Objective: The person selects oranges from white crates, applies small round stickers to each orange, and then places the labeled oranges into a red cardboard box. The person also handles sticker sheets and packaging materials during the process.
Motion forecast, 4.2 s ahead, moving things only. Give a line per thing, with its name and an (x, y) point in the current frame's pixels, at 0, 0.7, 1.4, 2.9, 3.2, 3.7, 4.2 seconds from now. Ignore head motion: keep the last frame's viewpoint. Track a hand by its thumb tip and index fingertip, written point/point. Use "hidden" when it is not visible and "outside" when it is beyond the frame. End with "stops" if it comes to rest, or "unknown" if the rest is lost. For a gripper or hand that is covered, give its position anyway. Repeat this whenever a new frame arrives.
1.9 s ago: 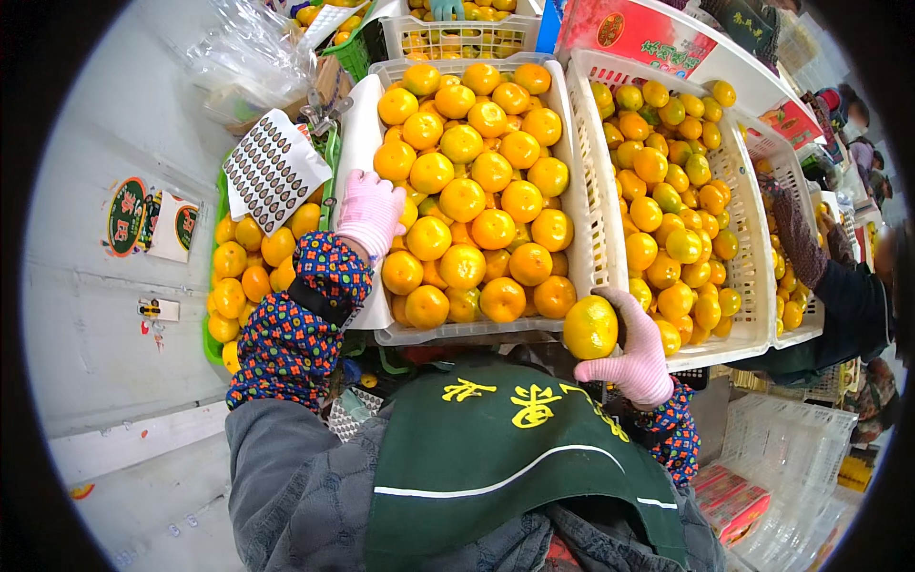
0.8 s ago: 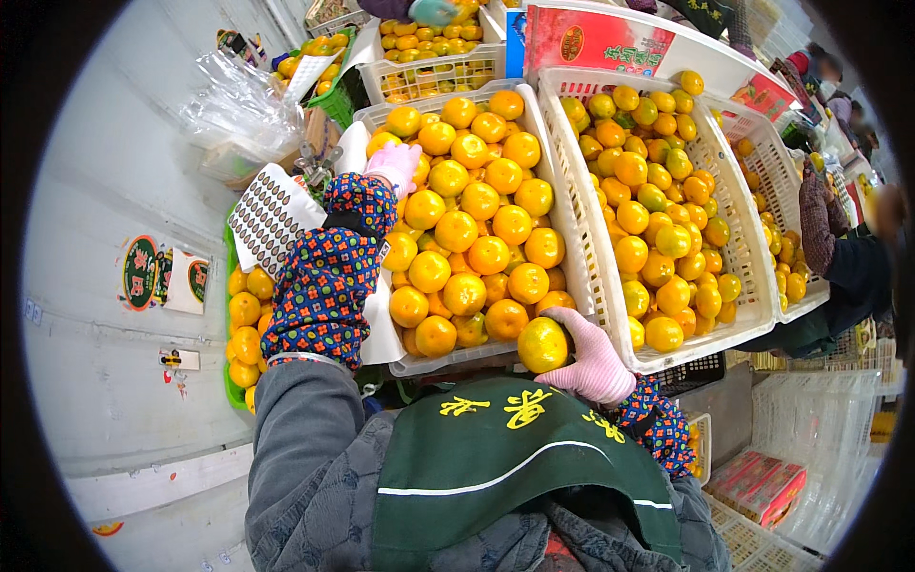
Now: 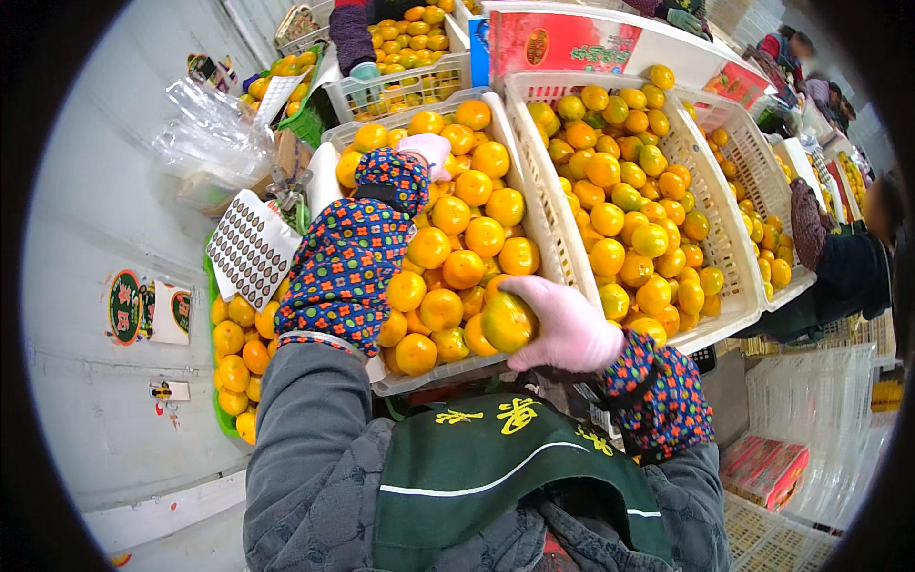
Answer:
large yellow-green orange: (509, 320) (502, 302) (515, 278) (509, 303) (513, 288) (554, 234) (595, 212)
left hand: (444, 178)/(435, 158) (434, 165)/(421, 125) (384, 136)/(375, 131) (402, 165)/(385, 137) (414, 148)/(391, 117) (401, 110)/(387, 98) (342, 327)/(329, 304)
right hand: (514, 358)/(505, 284) (502, 342)/(498, 272) (509, 318)/(514, 251) (510, 340)/(508, 266) (511, 326)/(515, 253) (536, 267)/(556, 210) (608, 213)/(599, 183)

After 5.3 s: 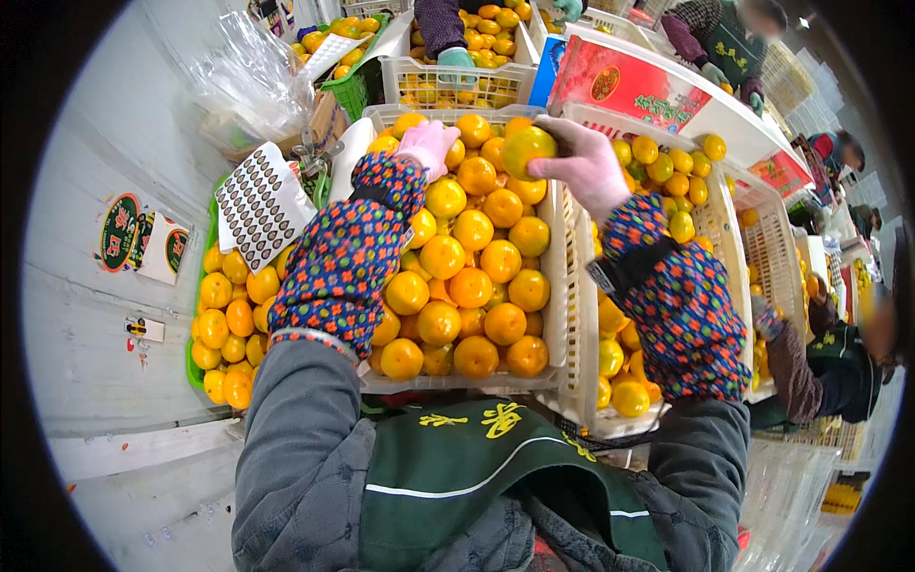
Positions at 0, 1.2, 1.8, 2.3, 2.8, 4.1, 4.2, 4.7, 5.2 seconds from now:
large yellow-green orange: (529, 152) (447, 155) stops
orange: (449, 152) (244, 301) (253, 349) hidden hidden hidden hidden hidden hidden
left hand: (440, 170)/(452, 135) (258, 324)/(224, 284) (266, 371)/(235, 333) (369, 294)/(376, 254) (477, 245)/(478, 216) (524, 198)/(528, 165) (527, 199)/(532, 166) (450, 387)/(487, 350) (422, 436)/(476, 393)
right hand: (530, 167)/(530, 124) (451, 161)/(440, 148) (543, 233)/(539, 173) (583, 368)/(614, 336) (578, 376)/(608, 357) (550, 390)/(596, 355) (551, 390)/(598, 354) (543, 428)/(572, 383) (486, 418)/(497, 405)

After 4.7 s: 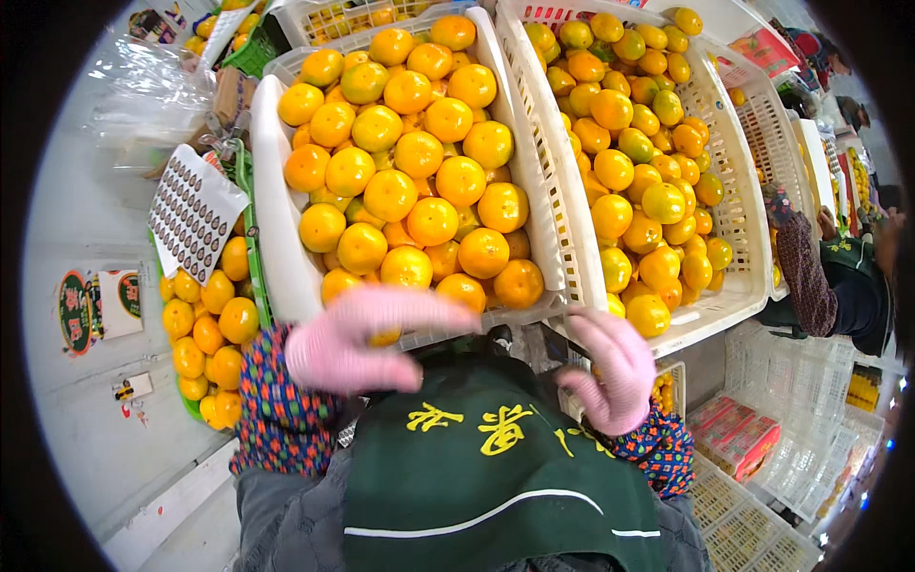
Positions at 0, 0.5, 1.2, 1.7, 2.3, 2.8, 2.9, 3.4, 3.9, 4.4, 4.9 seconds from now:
yellowish orange: (488, 144) (488, 144) (488, 144) (488, 144) (484, 157) (515, 144) (550, 180) (563, 285) (630, 408) hidden hidden
left hand: (423, 363)/(459, 303) (408, 427)/(460, 357) (495, 191)/(483, 135) (492, 199)/(482, 158) (479, 185)/(482, 129) (520, 184)/(515, 106) (543, 222)/(554, 136) (545, 318)/(590, 244) (535, 402)/(604, 355) (540, 337)/(576, 294) outside/(741, 517)
right hand: (552, 379)/(576, 320) (483, 378)/(491, 360) (576, 304)/(560, 260) (576, 294)/(559, 254) (567, 293)/(561, 258) (578, 241)/(565, 186) (593, 229)/(572, 162) (580, 328)/(568, 228) (649, 426)/(641, 377) (701, 373)/(710, 361) (732, 238)/(724, 215)

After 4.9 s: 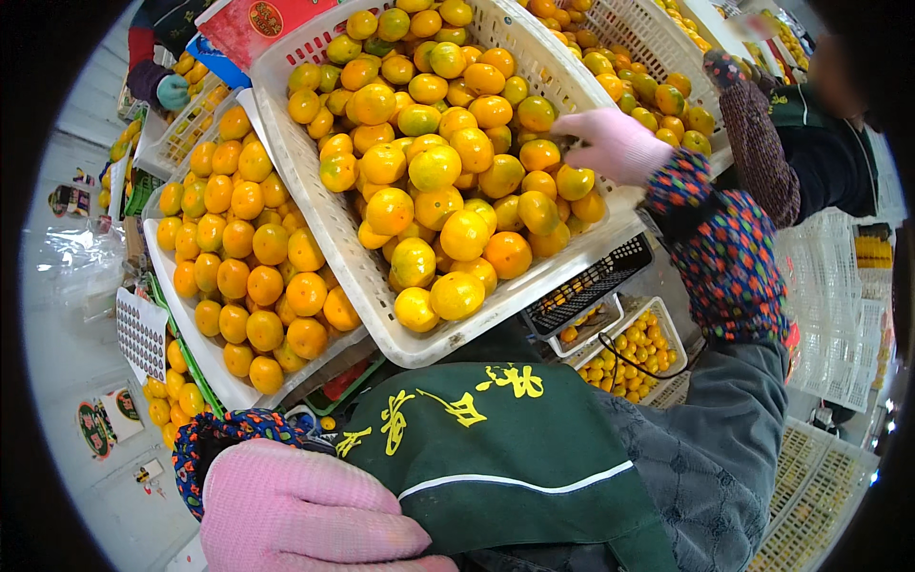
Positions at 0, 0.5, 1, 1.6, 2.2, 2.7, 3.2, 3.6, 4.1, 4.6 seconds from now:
ripe orange: (539, 154) (529, 121) (381, 304) (282, 196) (277, 205) stops
white sticker sheet: (142, 336) (142, 336) (142, 336) (142, 336) (142, 336) (142, 336) (142, 336) (149, 311) stops
left hand: outside (300, 412)/(283, 331) (386, 323)/(361, 255) (299, 215)/(279, 176) (282, 206)/(246, 177) (290, 163)/(267, 140) (168, 272)/(163, 261) (161, 335)/(152, 353) (151, 336)/(150, 344) (150, 323)/(147, 330)
right hand: (576, 155)/(559, 133) (539, 137)/(520, 104) (419, 327)/(405, 242) (460, 286)/(456, 241) (453, 295)/(447, 252) (457, 291)/(451, 251) (477, 262)/(473, 219) (361, 332)/(344, 300) (306, 387)/(294, 359) (344, 405)/(334, 376)

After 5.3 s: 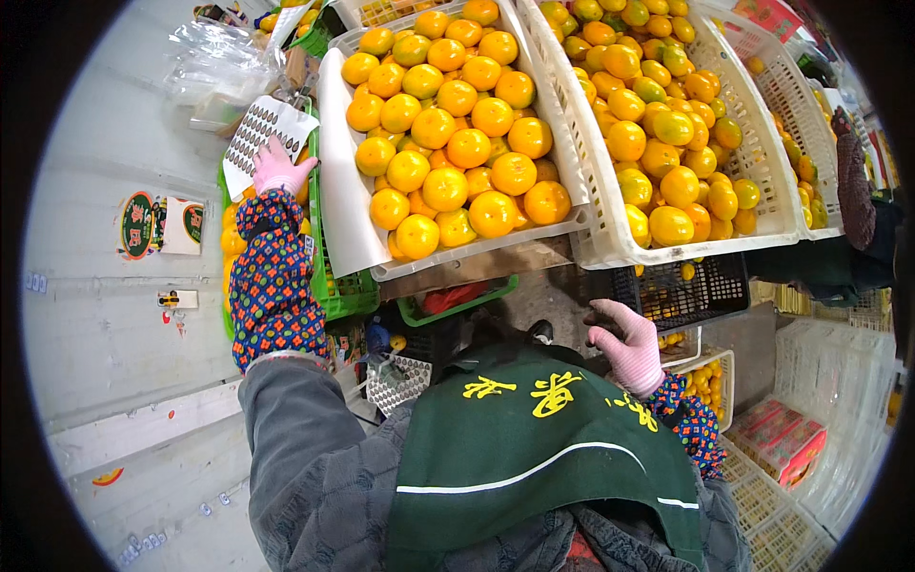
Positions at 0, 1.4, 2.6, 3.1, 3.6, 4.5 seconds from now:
white sticker sheet: (267, 140) (503, 282) (518, 336) (515, 329) (520, 330) (513, 335)
left hand: (308, 160)/(275, 139) (432, 245)/(416, 185) (432, 323)/(436, 293) (443, 306)/(445, 305) (444, 309)/(444, 303) (496, 300)/(503, 260)
right hand: (590, 334)/(590, 308) (580, 299)/(589, 243) (560, 337)/(536, 294) (548, 307)/(541, 272) (540, 310)/(530, 283) (519, 300)/(519, 295)

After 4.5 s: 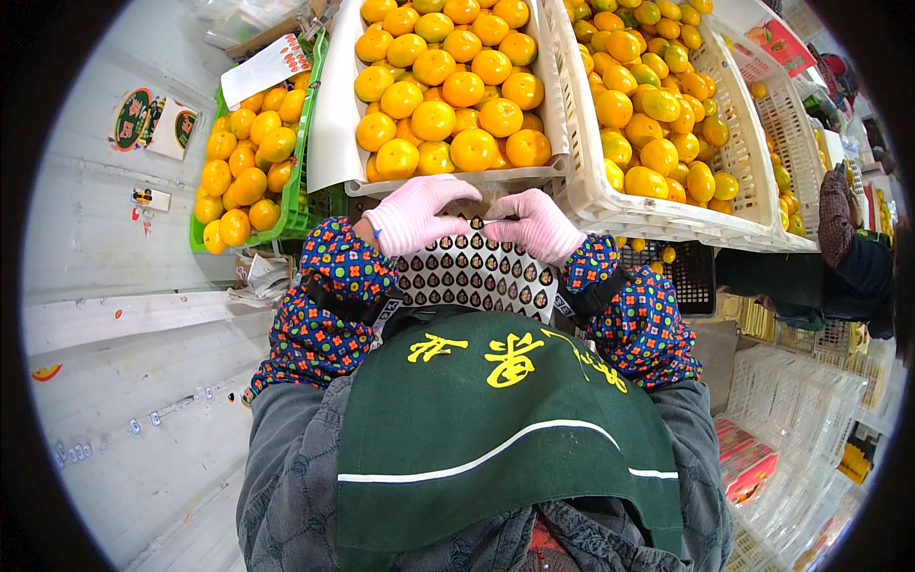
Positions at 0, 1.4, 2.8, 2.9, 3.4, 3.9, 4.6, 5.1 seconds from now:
white sticker sheet: (476, 272) (476, 269) (469, 226) (475, 241) (475, 257) (477, 268) (473, 264) (471, 257)
small dark sticker: hidden hidden hidden hidden hidden (376, 187) (361, 128) (371, 131)
left hand: (464, 228)/(478, 191) (421, 112)/(412, 87) (441, 216)/(446, 190) (439, 223)/(446, 191) (444, 211)/(449, 206) (384, 157)/(387, 163) (376, 136)/(365, 107) (372, 125)/(369, 94)
right hand: (487, 234)/(488, 231) (496, 243)/(496, 243) (482, 215)/(484, 189) (482, 207)/(482, 196) (478, 216)/(477, 210) (477, 228)/(478, 224) (475, 226)/(477, 222) (473, 219)/(475, 216)

